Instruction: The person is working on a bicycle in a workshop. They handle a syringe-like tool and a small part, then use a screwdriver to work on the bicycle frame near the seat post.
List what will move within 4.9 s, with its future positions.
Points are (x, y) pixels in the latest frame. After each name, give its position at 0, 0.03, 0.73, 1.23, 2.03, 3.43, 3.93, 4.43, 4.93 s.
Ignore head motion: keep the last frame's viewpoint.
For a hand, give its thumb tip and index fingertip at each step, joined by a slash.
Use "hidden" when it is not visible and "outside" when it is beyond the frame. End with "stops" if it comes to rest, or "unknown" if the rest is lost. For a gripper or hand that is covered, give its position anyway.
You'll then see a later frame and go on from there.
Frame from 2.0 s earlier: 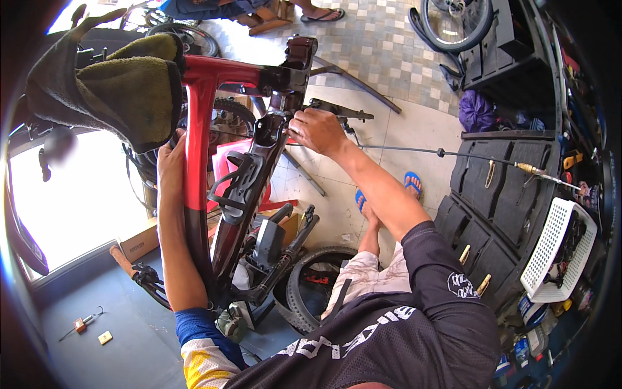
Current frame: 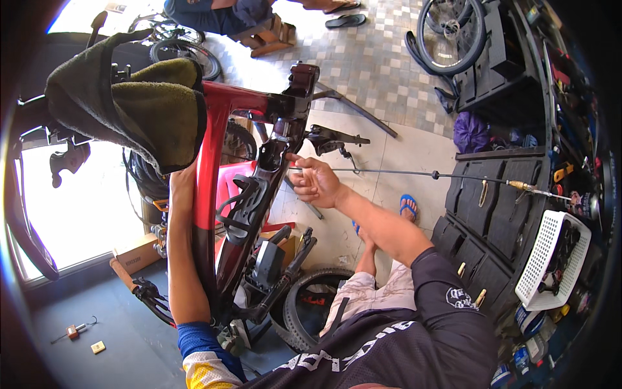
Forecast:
blue syringe-like grease tool: hidden hidden hidden hidden (191, 145) (191, 144) (183, 140) (194, 241) (236, 310)
left hand: (195, 154)/(206, 152) (194, 155)/(206, 152) (198, 151)/(207, 154) (198, 147)/(207, 150) (204, 144)/(207, 160) (205, 141)/(210, 155) (192, 137)/(196, 150) (153, 213)/(174, 232) (160, 253)/(241, 269)
right hand: (295, 170)/(285, 158) (294, 168)/(285, 159) (292, 169)/(285, 155) (306, 163)/(291, 153) (292, 167)/(289, 155) (292, 163)/(288, 155) (335, 185)/(318, 160) (305, 268)/(294, 215) (215, 345)/(186, 348)

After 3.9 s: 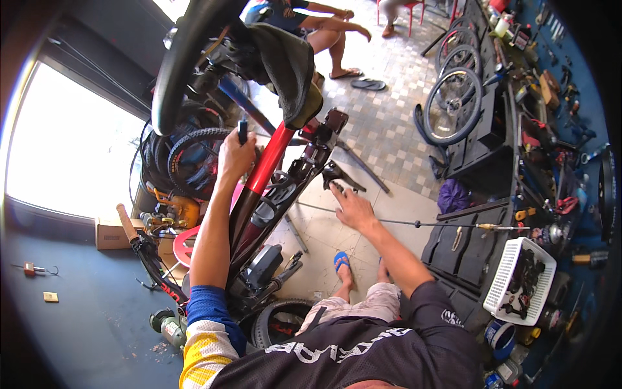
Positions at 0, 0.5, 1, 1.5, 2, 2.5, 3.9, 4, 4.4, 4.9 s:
blue syringe-like grease tool: (243, 133) (257, 192) (321, 206) (148, 151) (217, 154) (265, 141) (277, 150) stops
left hand: (253, 133)/(248, 145) (231, 162)/(248, 178) (258, 174)/(313, 198) (180, 156)/(186, 165) (233, 169)/(234, 179) (269, 178)/(271, 184) (289, 183)/(290, 189) stops
right hand: (339, 209)/(331, 186) (329, 236)/(338, 188) (301, 227)/(301, 205) (152, 161)/(147, 155) (195, 147)/(213, 154) (251, 126)/(265, 138) (266, 141)/(278, 146) stops

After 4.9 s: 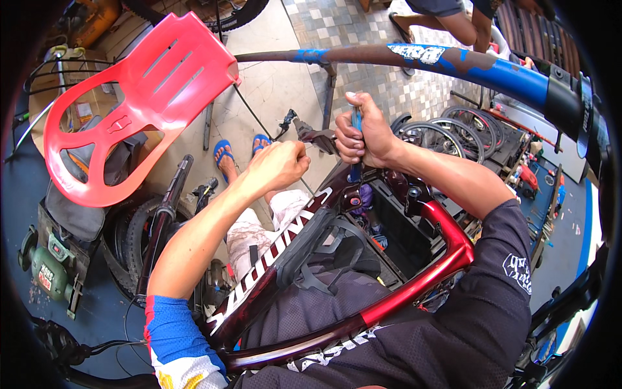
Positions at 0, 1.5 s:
blue syringe-like grease tool: (357, 134) (323, 141)
left hand: (306, 160)/(296, 160) (285, 97)/(331, 102)
right hand: (349, 91)/(362, 133) (322, 154)/(313, 132)

